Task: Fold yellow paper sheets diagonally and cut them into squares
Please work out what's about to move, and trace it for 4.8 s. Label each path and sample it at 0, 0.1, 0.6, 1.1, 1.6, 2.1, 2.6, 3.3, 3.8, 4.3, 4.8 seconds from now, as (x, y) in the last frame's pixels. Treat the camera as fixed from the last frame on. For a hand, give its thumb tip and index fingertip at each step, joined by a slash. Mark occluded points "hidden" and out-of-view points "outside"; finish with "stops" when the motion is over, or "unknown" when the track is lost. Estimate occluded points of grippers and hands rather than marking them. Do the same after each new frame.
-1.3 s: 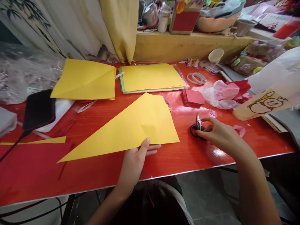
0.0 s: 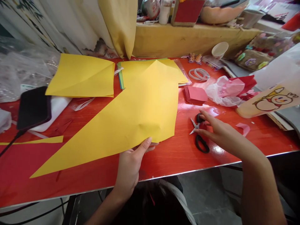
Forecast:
diagonally folded yellow paper sheet: (129, 121) (129, 121) (129, 122) (127, 121) (119, 116) (130, 119) (129, 125) (128, 126) (128, 126) (134, 125) (135, 128)
black-handled scissors: (199, 131) (198, 131) (196, 134) (194, 171) (165, 175) (167, 168) (166, 167) (168, 166) (168, 166) stops
left hand: (152, 138)/(151, 137) (152, 138)/(151, 137) (151, 137)/(150, 137) (149, 137)/(145, 136) (143, 137)/(139, 134) (148, 138)/(145, 135) (152, 142)/(148, 133) (152, 142)/(152, 141) (153, 142)/(151, 138) (155, 143)/(155, 138) (157, 144)/(159, 144)
right hand: (195, 129)/(198, 112) (195, 135)/(198, 115) (197, 139)/(197, 130) (193, 186)/(181, 158) (156, 189)/(150, 169) (162, 183)/(152, 159) (159, 180)/(154, 154) (163, 181)/(155, 157) (160, 178)/(155, 157) (160, 175)/(155, 154) (161, 173)/(155, 155)

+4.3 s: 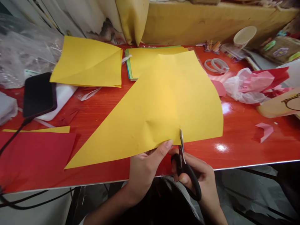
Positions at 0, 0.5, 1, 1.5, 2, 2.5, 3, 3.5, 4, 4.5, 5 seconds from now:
diagonally folded yellow paper sheet: (145, 119) (146, 121) (147, 122) (149, 121) (150, 122) (153, 122) (154, 122) (154, 123) (154, 124) (163, 127) (159, 126)
black-handled scissors: (184, 164) (184, 163) (185, 161) (186, 159) (187, 156) (188, 154) (190, 153) (190, 151) (191, 149) (193, 147) (192, 145)
left hand: (169, 139)/(169, 134) (171, 141)/(173, 140) (172, 143)/(173, 141) (174, 143)/(176, 143) (174, 144)/(178, 149) (177, 146)/(182, 154) (178, 146)/(183, 157) (179, 147)/(183, 159) (179, 146)/(183, 154) (181, 146)/(184, 158) (182, 149)/(187, 149)
right hand: (176, 176)/(168, 151) (176, 173)/(167, 152) (176, 173)/(175, 170) (178, 169)/(177, 171) (179, 165)/(177, 167) (181, 162)/(177, 165) (179, 162)/(179, 163) (182, 158)/(176, 158) (180, 158)/(178, 154) (184, 153)/(178, 148) (182, 151)/(179, 151)

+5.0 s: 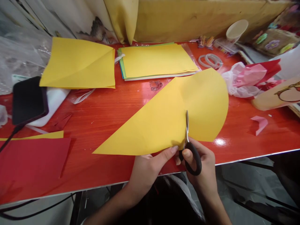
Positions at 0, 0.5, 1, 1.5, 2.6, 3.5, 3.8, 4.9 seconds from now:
diagonally folded yellow paper sheet: (155, 126) (155, 126) (152, 126) (153, 126) (159, 118) (156, 125) (155, 126) (153, 129)
black-handled scissors: (188, 143) (189, 142) (189, 140) (193, 138) (196, 131) (199, 128) (199, 127) (204, 119)
left hand: (178, 148)/(183, 147) (179, 148)/(185, 157) (179, 148)/(185, 146) (180, 150)/(184, 146) (180, 150)/(178, 138) (183, 157)/(179, 143) (183, 156)/(179, 142) (182, 158)/(178, 146)
right hand: (178, 149)/(176, 150) (180, 147)/(181, 155) (182, 146)/(182, 154) (187, 144)/(187, 153) (188, 135)/(192, 150) (184, 136)/(178, 119) (186, 135)/(178, 119) (191, 127)/(182, 112)

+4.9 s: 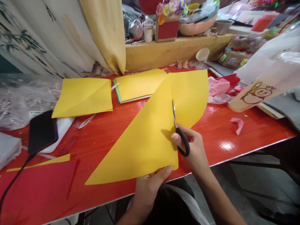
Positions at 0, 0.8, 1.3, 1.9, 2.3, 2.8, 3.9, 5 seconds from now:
diagonally folded yellow paper sheet: (145, 141) (147, 141) (148, 140) (147, 140) (148, 141) (148, 140) (151, 142) (151, 142)
black-handled scissors: (177, 129) (178, 122) (179, 119) (178, 115) (181, 112) (180, 108) (186, 100) (188, 91)
left hand: (171, 164)/(168, 154) (173, 165)/(171, 158) (170, 165)/(163, 158) (170, 167)/(163, 159) (171, 167)/(164, 161) (174, 167)/(170, 161) (176, 168)/(171, 163) (175, 168)/(169, 159)
right hand: (167, 136)/(163, 125) (167, 128)/(163, 122) (168, 124)/(163, 119) (169, 121)/(164, 117) (172, 116)/(165, 116) (173, 113)/(168, 117) (179, 102)/(180, 117) (184, 91)/(174, 104)

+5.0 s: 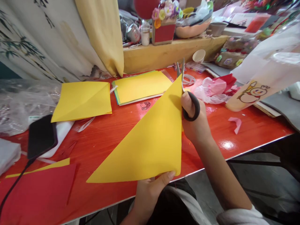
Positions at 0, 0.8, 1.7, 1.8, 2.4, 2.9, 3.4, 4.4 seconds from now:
diagonally folded yellow paper sheet: (151, 144) (152, 141) (136, 145) (136, 144) (140, 140) (137, 122) (128, 118) (119, 117)
black-handled scissors: (185, 93) (185, 98) (173, 110) (170, 113) (169, 114) (170, 115) (163, 123) (162, 129)
left hand: (175, 169)/(169, 161) (135, 159)/(133, 151) (141, 126)/(142, 125) (141, 124)/(141, 122) (140, 133)/(142, 120) (132, 130)/(132, 123) (125, 125)/(125, 117) (116, 116)/(116, 108)
right hand: (181, 93)/(172, 106) (173, 105)/(173, 97) (165, 114)/(163, 109) (162, 117)/(160, 110) (158, 124)/(161, 113) (157, 125)/(159, 113) (155, 133)/(154, 119) (155, 136)/(149, 129)

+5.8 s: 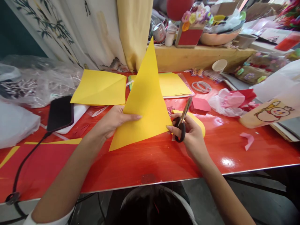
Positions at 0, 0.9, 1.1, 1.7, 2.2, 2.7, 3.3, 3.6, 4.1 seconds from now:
diagonally folded yellow paper sheet: (145, 108) (137, 96) (137, 100) (147, 125) (142, 149) (136, 162) (157, 138) (167, 127) (151, 132)
black-handled scissors: (181, 121) (176, 135) (177, 135) (187, 124) (182, 101) (160, 110) (188, 93) (205, 89) (185, 96)
left hand: (143, 118)/(142, 112) (137, 112)/(135, 105) (137, 113)/(136, 105) (142, 106)/(147, 112) (148, 119)/(146, 123) (154, 120)/(151, 126) (152, 123)/(150, 125) (142, 127)/(137, 132) (86, 150)/(80, 154)
right hand: (168, 128)/(173, 119) (168, 141)/(163, 133) (169, 140)/(164, 132) (173, 130)/(177, 121) (169, 108)/(173, 100) (152, 118)/(154, 109) (177, 99)/(181, 92) (191, 93)/(198, 88) (177, 103)/(180, 96)

